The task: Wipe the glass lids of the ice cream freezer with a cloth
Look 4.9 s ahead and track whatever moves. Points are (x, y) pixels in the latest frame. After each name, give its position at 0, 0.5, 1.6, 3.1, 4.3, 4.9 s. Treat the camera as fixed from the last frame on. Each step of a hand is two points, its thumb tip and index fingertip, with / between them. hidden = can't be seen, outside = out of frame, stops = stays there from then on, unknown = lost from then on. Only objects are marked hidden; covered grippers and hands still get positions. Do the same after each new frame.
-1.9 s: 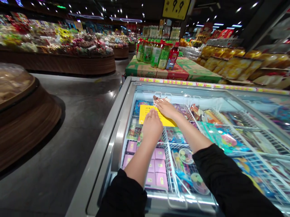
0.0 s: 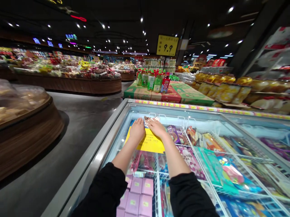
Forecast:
small white and brown cloth: (150, 121) (159, 121) (152, 118) (157, 113) stops
right hand: (148, 124)/(144, 121) (156, 123)/(156, 119) (151, 121)/(148, 118) (153, 115)/(152, 112) (153, 113)/(153, 110) (150, 114)/(150, 112)

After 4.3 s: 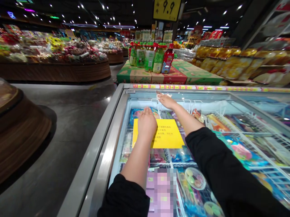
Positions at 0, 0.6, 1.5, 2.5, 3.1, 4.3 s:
small white and brown cloth: (162, 96) (160, 96) (158, 92) (153, 95) (156, 96) (161, 96)
right hand: (157, 99)/(156, 96) (154, 100)/(152, 98) (153, 95)/(153, 92) (149, 98)/(146, 95) (153, 100)/(149, 97) (157, 99)/(155, 96)

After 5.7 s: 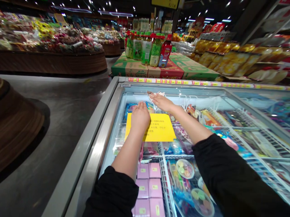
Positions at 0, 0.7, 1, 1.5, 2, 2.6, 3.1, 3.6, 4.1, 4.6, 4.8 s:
small white and brown cloth: (155, 96) (157, 100) (166, 103) (158, 107) (159, 101) (169, 113) (183, 137) (166, 139) (168, 140) (178, 138) (170, 137)
left hand: (146, 110)/(144, 103) (146, 110)/(145, 103) (146, 110)/(145, 103) (146, 109)/(144, 103) (146, 110)/(145, 103) (146, 117)/(144, 110) (147, 142)/(145, 129) (147, 141)/(147, 129) (147, 141)/(146, 130) (146, 140)/(148, 130) (145, 139)/(148, 130)
right hand: (153, 101)/(149, 96) (155, 106)/(150, 101) (164, 109)/(158, 103) (158, 114)/(152, 108) (157, 107)/(153, 101) (167, 120)/(163, 111) (179, 146)/(171, 132) (167, 151)/(159, 135) (167, 154)/(159, 136) (175, 152)/(167, 134) (167, 148)/(161, 131)

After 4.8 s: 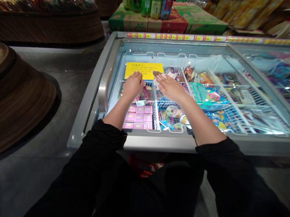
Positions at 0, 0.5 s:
small white and brown cloth: (159, 78) (162, 85)
right hand: (156, 85)/(153, 75) (160, 96)/(155, 86)

